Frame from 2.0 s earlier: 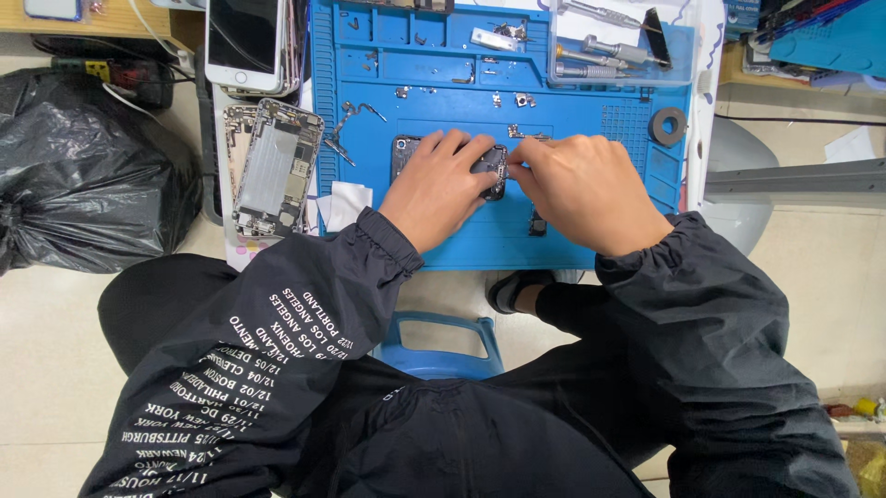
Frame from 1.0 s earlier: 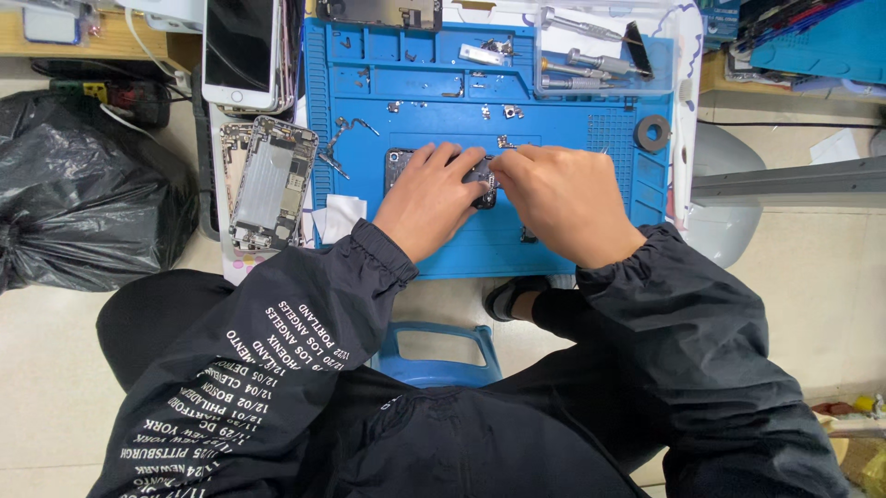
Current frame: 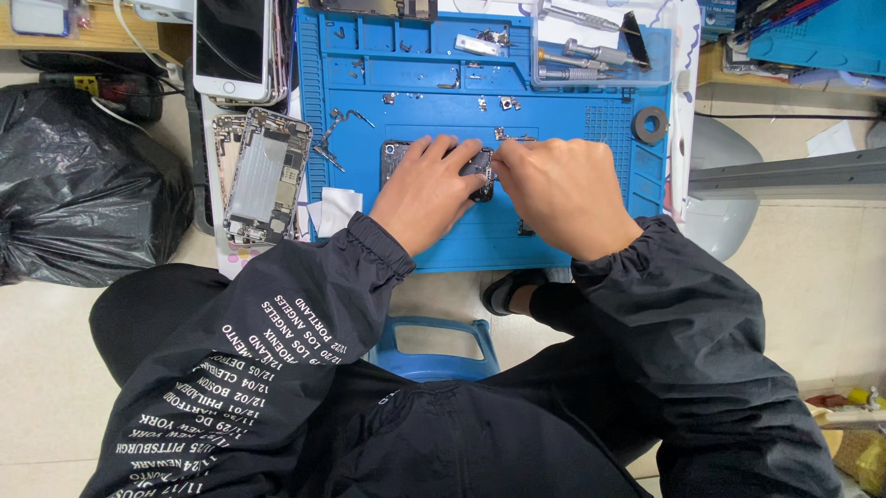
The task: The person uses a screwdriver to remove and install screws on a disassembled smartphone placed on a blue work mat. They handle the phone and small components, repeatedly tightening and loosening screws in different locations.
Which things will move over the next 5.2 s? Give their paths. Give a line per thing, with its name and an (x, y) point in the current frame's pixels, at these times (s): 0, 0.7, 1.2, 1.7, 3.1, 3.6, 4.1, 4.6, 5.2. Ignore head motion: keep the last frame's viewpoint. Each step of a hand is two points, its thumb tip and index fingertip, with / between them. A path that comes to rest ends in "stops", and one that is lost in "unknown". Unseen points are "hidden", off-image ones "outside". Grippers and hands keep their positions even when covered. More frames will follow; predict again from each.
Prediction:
light blue precision screwdriver: hidden hidden hidden hidden hidden hidden (553, 171) (560, 174) (581, 165)
left hand: (469, 199)/(473, 182) (470, 198)/(474, 182) (472, 197)/(476, 180) (471, 196)/(477, 179) (469, 195)/(478, 171) (466, 198)/(485, 161) (467, 199)/(480, 174) (470, 196)/(485, 170) (469, 198)/(475, 176)
right hand: (511, 159)/(515, 170) (503, 168)/(504, 165) (511, 169)/(505, 157) (511, 171)/(505, 159) (502, 163)/(508, 162) (511, 160)/(522, 168) (538, 161)/(538, 151) (550, 162)/(551, 151) (558, 150)/(566, 147)

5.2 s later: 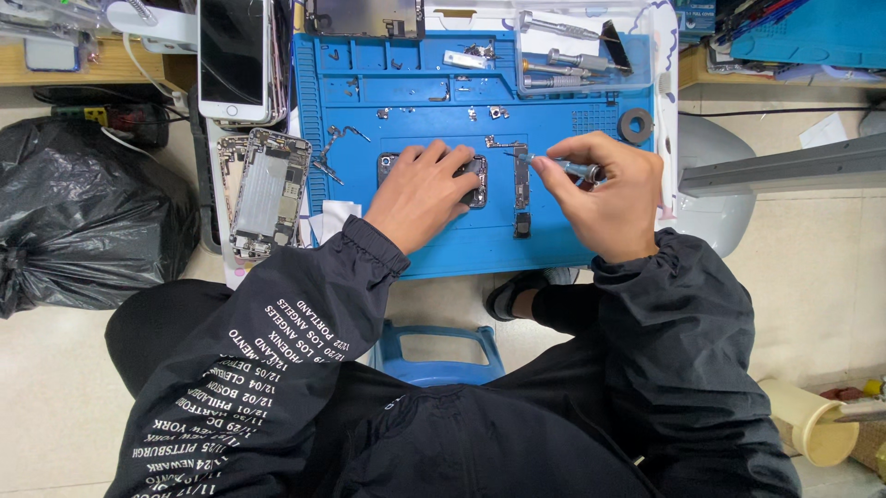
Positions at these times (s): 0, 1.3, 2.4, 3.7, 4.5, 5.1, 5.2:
light blue precision screwdriver: (565, 167) (530, 179) (530, 180) (526, 180) (527, 182) (531, 178) (533, 171)
left hand: (463, 205)/(468, 184) (465, 205)/(471, 170) (466, 205)/(475, 169) (458, 199)/(460, 191) (470, 212)/(466, 216) (477, 209)/(475, 198) (482, 191)/(469, 185)
right hand: (542, 154)/(549, 150) (509, 178)/(510, 176) (508, 180)/(506, 178) (506, 183)/(506, 179) (508, 181)/(505, 178) (508, 177)/(509, 176) (511, 171)/(513, 171)

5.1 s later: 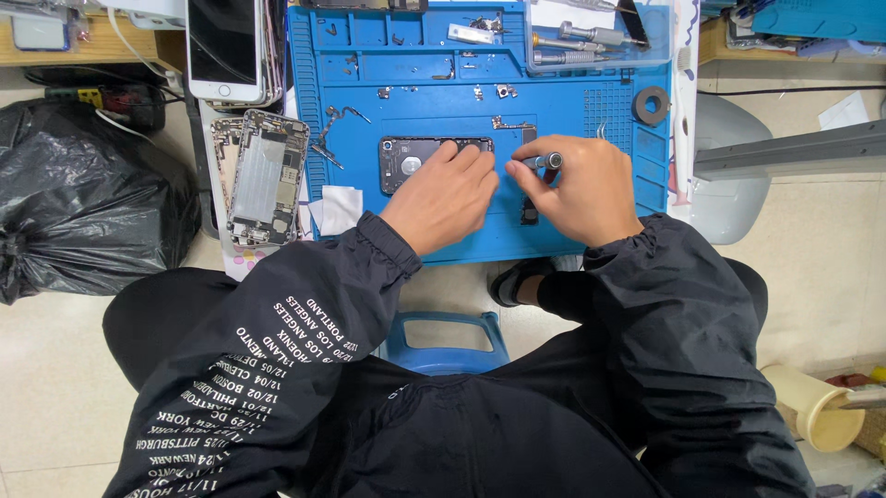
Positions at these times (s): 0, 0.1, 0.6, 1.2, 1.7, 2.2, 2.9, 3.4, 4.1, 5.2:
light blue precision screwdriver: (540, 162) (543, 154) (578, 137) (624, 119) (585, 138) (587, 140) (582, 151) (580, 152) (589, 144) (531, 143)
left hand: (483, 194)/(481, 182) (488, 175)/(475, 169) (472, 123)/(452, 152) (460, 132)/(461, 144) (455, 129)/(454, 139) (498, 166)/(498, 166) (503, 172)/(506, 171) (501, 172)/(507, 171) (498, 165)/(499, 151) (481, 197)/(479, 177)
right hand: (516, 160)/(517, 159) (519, 155)/(521, 154) (541, 124)/(534, 134) (621, 99)/(599, 116) (554, 128)/(547, 131) (567, 133)/(554, 140) (548, 148)/(540, 154) (545, 147)/(537, 155) (559, 137)/(550, 144) (501, 144)/(509, 149)

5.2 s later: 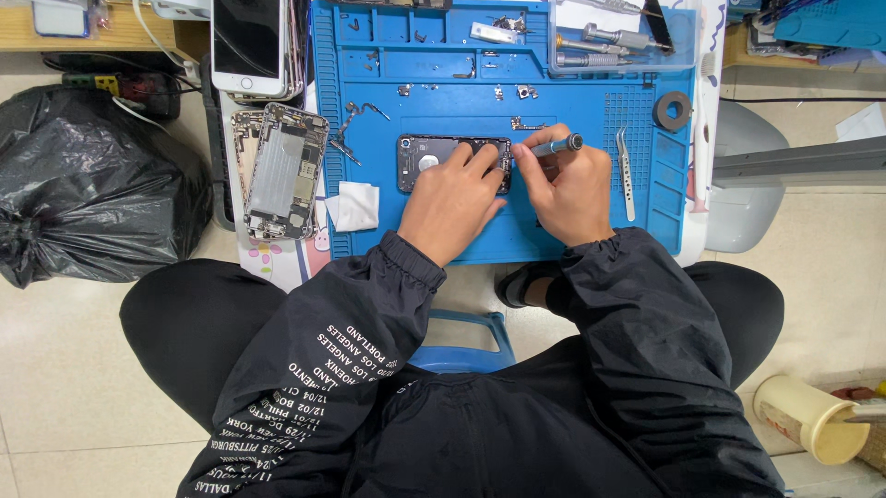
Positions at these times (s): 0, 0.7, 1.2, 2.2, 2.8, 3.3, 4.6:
light blue precision screwdriver: (551, 147) (548, 148) (543, 149) hidden hidden (518, 147) hidden
right hand: (520, 147)/(528, 152) (515, 149)/(524, 154) (510, 147)/(517, 151) (522, 128)/(530, 134) (519, 147)/(518, 135) stops

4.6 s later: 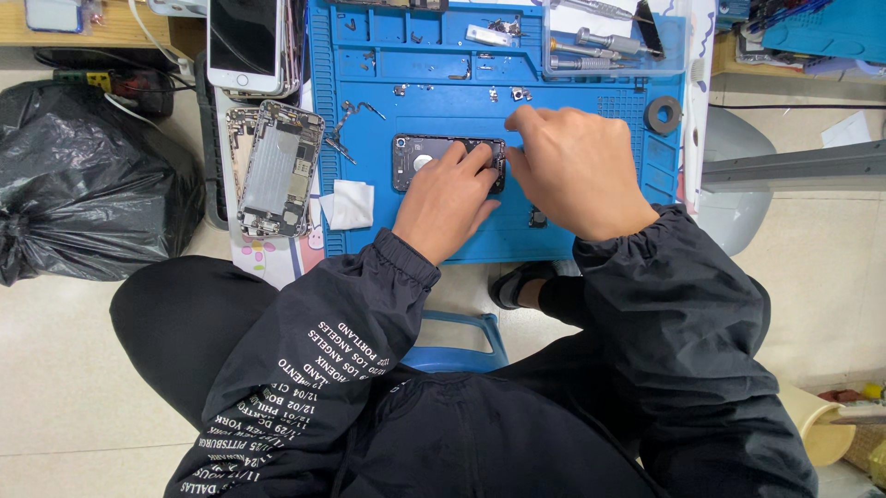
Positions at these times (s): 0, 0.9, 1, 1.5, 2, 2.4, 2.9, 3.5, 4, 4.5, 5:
light blue precision screwdriver: hidden hidden hidden hidden hidden hidden hidden hidden (530, 152) (572, 148) (593, 142)
left hand: (490, 201)/(490, 180) (490, 203)/(490, 180) (490, 202)/(490, 179) (489, 202)/(487, 181) (488, 204)/(489, 181) (489, 204)/(489, 181) (490, 204)/(491, 180) (490, 203)/(491, 178) (490, 204)/(493, 175) (493, 203)/(496, 171) (509, 154)/(506, 133)
right hand: (520, 145)/(521, 136) (527, 142)/(530, 146) (513, 142)/(518, 132) (517, 142)/(517, 143) (528, 139)/(533, 151) (522, 136)/(530, 143) (516, 141)/(520, 136) (518, 135)/(522, 136) (526, 143)/(525, 134) (559, 135)/(554, 134) (569, 127)/(574, 132)

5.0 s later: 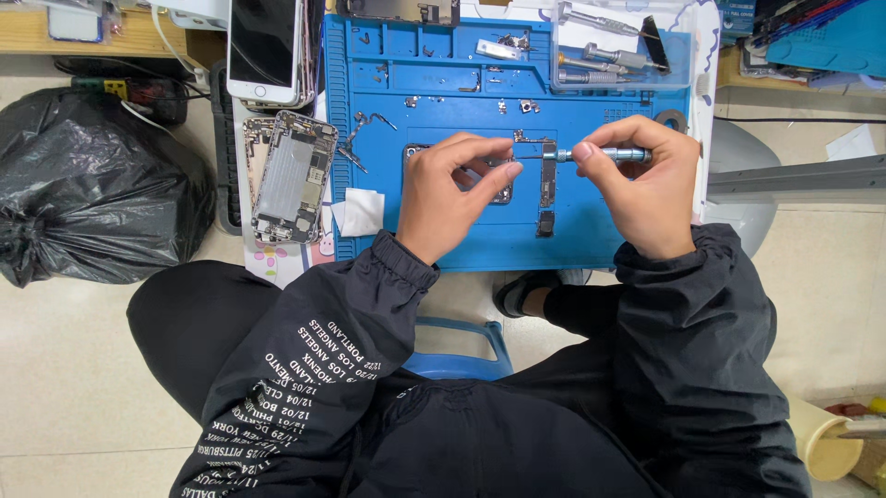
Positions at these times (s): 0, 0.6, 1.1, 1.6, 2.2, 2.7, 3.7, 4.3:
light blue precision screwdriver: (599, 155) (625, 143) (613, 145) (617, 160) (605, 164) (610, 160) (556, 178) (551, 179)
left hand: (517, 166)/(514, 145) (514, 163)/(517, 154) (518, 172)/(522, 164) (521, 172)/(523, 163) (518, 170)/(521, 162) (515, 176)/(517, 142) (496, 199)/(495, 185) (499, 196)/(498, 181)
right hand: (576, 141)/(580, 145) (599, 136)/(605, 129) (634, 131)/(584, 143) (575, 155)/(580, 157) (559, 159)/(566, 163) (564, 154)/(570, 156) (527, 179)/(527, 183) (522, 178)/(521, 182)

